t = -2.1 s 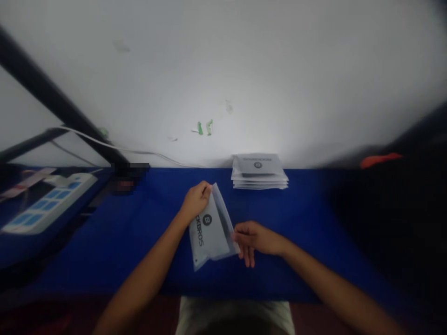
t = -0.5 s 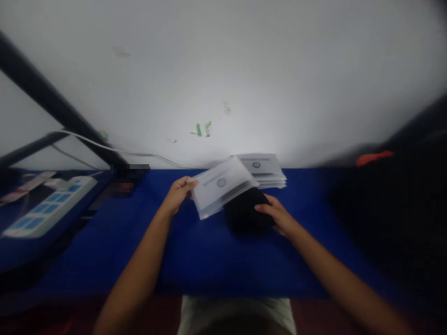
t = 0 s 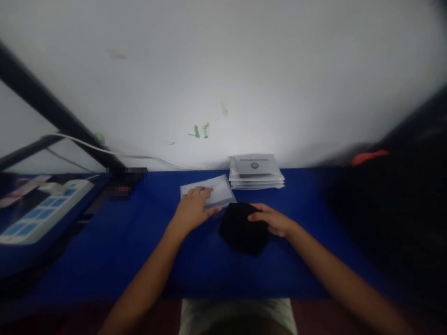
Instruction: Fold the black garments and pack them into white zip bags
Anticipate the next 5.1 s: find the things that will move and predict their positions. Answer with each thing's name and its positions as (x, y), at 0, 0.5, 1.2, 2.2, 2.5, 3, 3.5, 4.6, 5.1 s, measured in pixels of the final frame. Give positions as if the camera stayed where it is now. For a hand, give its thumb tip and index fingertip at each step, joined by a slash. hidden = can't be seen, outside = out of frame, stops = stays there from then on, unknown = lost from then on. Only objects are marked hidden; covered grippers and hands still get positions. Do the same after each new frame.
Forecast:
white zip bag: (209, 193) (202, 182) stops
black garment: (244, 228) (248, 234) (256, 239) (245, 237) (248, 240) (248, 232) (251, 224) (252, 239) (251, 248)
left hand: (216, 205)/(211, 190) (199, 196)/(206, 189) (203, 198)/(214, 195) (188, 221)/(188, 208) (222, 231)/(228, 215) (221, 206)/(224, 206) (233, 210)/(232, 208) (210, 251)/(207, 251) (237, 243)/(241, 219)
right hand: (248, 219)/(242, 210) (250, 219)/(246, 211) (253, 210)/(249, 206) (272, 223)/(267, 212) (259, 234)/(256, 218) (268, 222)/(264, 217) (274, 191)/(277, 188) (282, 231)/(281, 227) (267, 186)/(264, 187)

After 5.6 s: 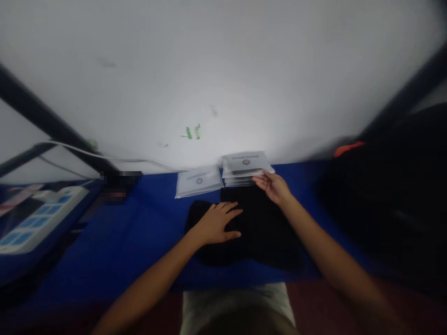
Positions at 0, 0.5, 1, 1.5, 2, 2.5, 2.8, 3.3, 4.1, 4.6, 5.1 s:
white zip bag: (247, 164) (262, 189) (245, 247) (240, 237) (217, 219) (223, 225) (235, 234) (241, 204) (235, 180) (198, 177) (202, 177)
black garment: hidden hidden hidden hidden hidden hidden hidden hidden (249, 202) (244, 218) (244, 221)
left hand: (240, 237)/(244, 212) (226, 206)/(227, 202) (237, 205)/(232, 212) (227, 196)/(223, 205) (203, 185)/(200, 193) (211, 188)/(208, 197) (220, 193)/(218, 201) (213, 187)/(211, 185) (223, 197)/(223, 200) (178, 181)/(178, 188) (217, 189)/(214, 186)
right hand: (263, 171)/(263, 174) (278, 171)/(268, 173) unknown

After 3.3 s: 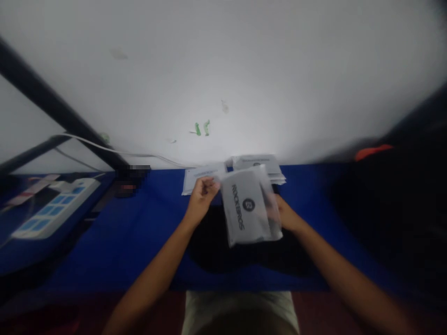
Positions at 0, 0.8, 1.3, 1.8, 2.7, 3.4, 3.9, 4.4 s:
white zip bag: (249, 206) (244, 180) (205, 174) (209, 176) stops
black garment: hidden (258, 205) (253, 222) (252, 225) (262, 229) (243, 230) (248, 230) (247, 225)
left hand: (221, 187)/(219, 184) (231, 198)/(230, 201) (185, 178)/(185, 185) (225, 188)/(221, 185) (278, 219)/(276, 218) (189, 228)/(187, 228) (234, 222)/(241, 218) (232, 194)/(227, 201)
right hand: (256, 212)/(252, 209) (259, 194)/(259, 190) (258, 223)/(250, 214) (261, 225)/(249, 215) (270, 189)/(268, 201) (278, 214)/(274, 206) (262, 228)/(260, 210) (280, 203)/(277, 201)

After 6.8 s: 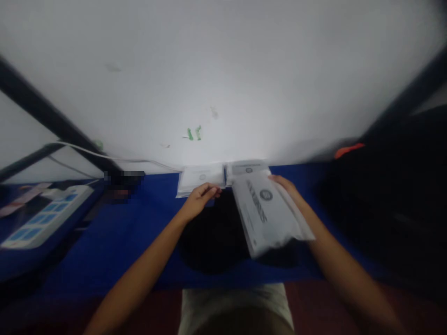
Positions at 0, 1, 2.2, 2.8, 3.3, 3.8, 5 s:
white zip bag: (270, 211) (241, 237) (236, 231) (243, 186) (234, 179) (202, 177) (201, 178)
black garment: hidden hidden hidden hidden (249, 202) (244, 217) (250, 219)
left hand: (218, 189)/(221, 191) (229, 195)/(225, 205) (222, 192)/(221, 200) (225, 203)/(223, 205) (216, 190)/(214, 185) (186, 173)/(179, 166) (250, 209)/(250, 201)
right hand: (269, 177)/(264, 182) (240, 204)/(249, 213) (244, 230)/(238, 223) (253, 191)/(250, 182) (253, 189)/(251, 179) (250, 210)/(243, 198) (258, 201)/(254, 199)

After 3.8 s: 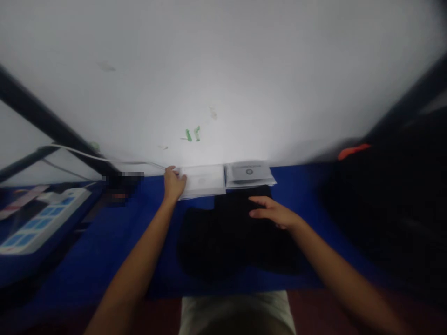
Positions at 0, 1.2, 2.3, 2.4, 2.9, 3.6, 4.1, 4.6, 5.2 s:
black garment: (244, 221) (251, 223) (234, 234) (234, 234) (239, 234) (240, 229) (238, 231) stops
left hand: (185, 175)/(178, 167) (251, 213)/(250, 204) (173, 226)/(176, 222) (174, 232)/(177, 231) (222, 241)/(232, 228) (220, 199)/(213, 199) (217, 221)/(215, 219) (211, 229)/(216, 223) (209, 237)/(203, 231)
right hand: (250, 214)/(243, 201) (259, 204)/(255, 202) (271, 214)/(264, 206) (274, 215)/(267, 206) (257, 230)/(253, 211) (267, 188)/(268, 185) (263, 222)/(261, 212) (278, 236)/(276, 235) (275, 204)/(280, 208)

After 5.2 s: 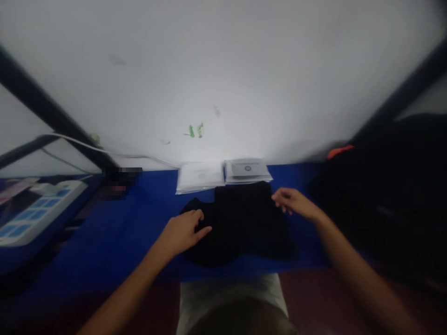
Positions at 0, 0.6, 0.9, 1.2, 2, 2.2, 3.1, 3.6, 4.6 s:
white zip bag: (247, 168) (248, 166) (254, 157) (250, 228) (236, 223) (216, 204) (227, 213) (230, 216) (226, 161)
left hand: (210, 227)/(204, 222) (224, 242)/(222, 217) (217, 233)/(218, 220) (202, 190)/(207, 190) (227, 178)/(225, 184) (205, 169)/(203, 176) (215, 175)/(213, 182) (219, 177)/(218, 182) (212, 174)/(208, 177)
right hand: (272, 197)/(276, 201) (269, 169)/(271, 172) (282, 157)/(281, 159) (264, 184)/(267, 182) (238, 196)/(249, 202) (241, 214)/(254, 216) (241, 195)/(239, 193) (235, 217)/(234, 218) (248, 182)/(245, 176)

